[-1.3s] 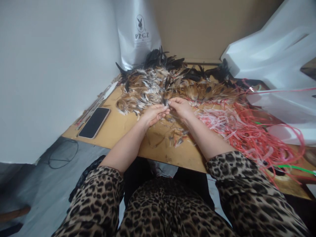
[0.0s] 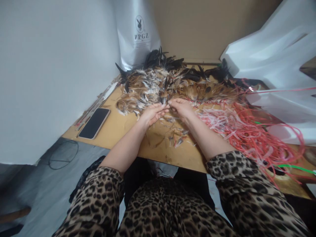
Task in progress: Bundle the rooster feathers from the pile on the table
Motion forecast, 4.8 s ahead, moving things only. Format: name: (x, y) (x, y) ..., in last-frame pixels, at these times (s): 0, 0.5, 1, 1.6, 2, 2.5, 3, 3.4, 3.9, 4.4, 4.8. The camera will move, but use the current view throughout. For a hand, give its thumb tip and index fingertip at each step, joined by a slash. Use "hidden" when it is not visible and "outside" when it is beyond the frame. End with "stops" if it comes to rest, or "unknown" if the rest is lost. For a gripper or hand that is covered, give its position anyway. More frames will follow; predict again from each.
bundle of brown and black feathers: (164, 98) (162, 98) (164, 98) (165, 99) (159, 96) (158, 95) (162, 98) stops
left hand: (165, 106)/(166, 106) (163, 107)/(165, 105) (167, 106)/(166, 107) (170, 108)/(167, 110) (162, 102)/(161, 104) (161, 101)/(160, 103) (164, 106)/(165, 106) (166, 107)/(167, 106) (166, 107)/(165, 108) (168, 107)/(167, 109) (166, 106)/(166, 107)
right hand: (168, 101)/(171, 104) (167, 105)/(167, 103) (167, 103)/(169, 105) (167, 102)/(170, 105) (168, 112)/(169, 114) (170, 118)/(171, 119) (169, 101)/(170, 102) (167, 101)/(168, 103) stops

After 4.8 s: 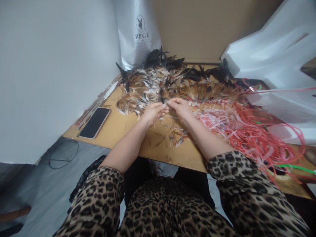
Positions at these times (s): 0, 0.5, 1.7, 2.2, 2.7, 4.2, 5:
bundle of brown and black feathers: (163, 98) (163, 98) (155, 91) (149, 89) (150, 89) (159, 94) (161, 95)
left hand: (166, 105)/(166, 106) (165, 105)/(165, 105) (158, 98)/(158, 101) (153, 96)/(153, 98) (154, 97)/(153, 98) (160, 101)/(160, 101) (164, 103)/(163, 104)
right hand: (167, 102)/(169, 103) (166, 108)/(167, 105) (173, 97)/(173, 98) (170, 104)/(169, 105) (165, 104)/(165, 105) (165, 97)/(167, 99) (164, 98)/(167, 100)

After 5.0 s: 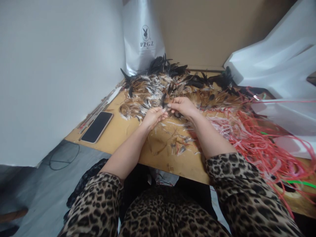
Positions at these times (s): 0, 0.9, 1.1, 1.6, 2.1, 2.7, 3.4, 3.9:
bundle of brown and black feathers: (164, 103) (156, 97) (144, 92) (124, 90) (118, 90) (142, 96) (147, 97) (149, 98)
left hand: (167, 110)/(165, 111) (159, 103)/(158, 105) (148, 98)/(148, 100) (129, 96)/(132, 94) (125, 96)/(128, 96) (150, 101)/(149, 103) (154, 104)/(153, 104) (154, 104)/(153, 105)
right hand: (167, 105)/(170, 107) (164, 104)/(167, 106) (163, 107)/(165, 107) (140, 111)/(143, 106) (146, 110)/(147, 110) (165, 112)/(166, 109) (174, 125)/(174, 126) (165, 126)/(163, 125)

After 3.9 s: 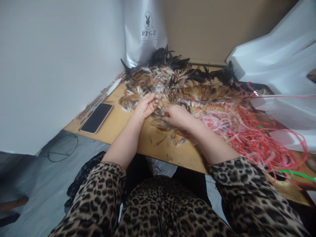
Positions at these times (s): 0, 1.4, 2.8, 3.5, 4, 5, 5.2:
bundle of brown and black feathers: (151, 88) (164, 95) (168, 96) (160, 91) (158, 89) (167, 95) (167, 96)
left hand: (156, 95)/(154, 96) (165, 103)/(165, 103) (170, 105)/(170, 106) (162, 97)/(162, 99) (161, 96)/(160, 98) (169, 103)/(168, 105) (169, 104)/(168, 106)
right hand: (165, 118)/(164, 117) (168, 100)/(171, 102) (169, 99)/(172, 102) (171, 122)/(170, 123) (170, 114)/(171, 115) (170, 98)/(172, 101) (169, 98)/(171, 102)

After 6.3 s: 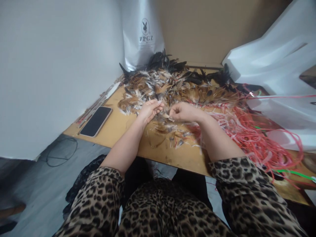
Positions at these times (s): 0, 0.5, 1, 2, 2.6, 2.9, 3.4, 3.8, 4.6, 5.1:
bundle of brown and black feathers: (160, 94) (164, 98) (164, 97) (164, 98) (165, 98) (165, 99) (161, 96) (161, 96) (170, 102) (168, 102)
left hand: (162, 102)/(161, 104) (165, 105)/(166, 104) (165, 105)/(166, 104) (168, 105)/(166, 107) (168, 106)/(167, 109) (168, 106)/(167, 109) (164, 103)/(162, 106) (164, 102)/(162, 105) (172, 109)/(171, 112) (171, 109)/(169, 111)
right hand: (172, 119)/(172, 119) (170, 99)/(172, 101) (168, 100)/(170, 102) (167, 102)/(169, 103) (167, 102)/(170, 104) (167, 102)/(170, 105) (177, 127)/(173, 128) (174, 125)/(175, 126) (173, 105)/(176, 108) (171, 107)/(174, 110)

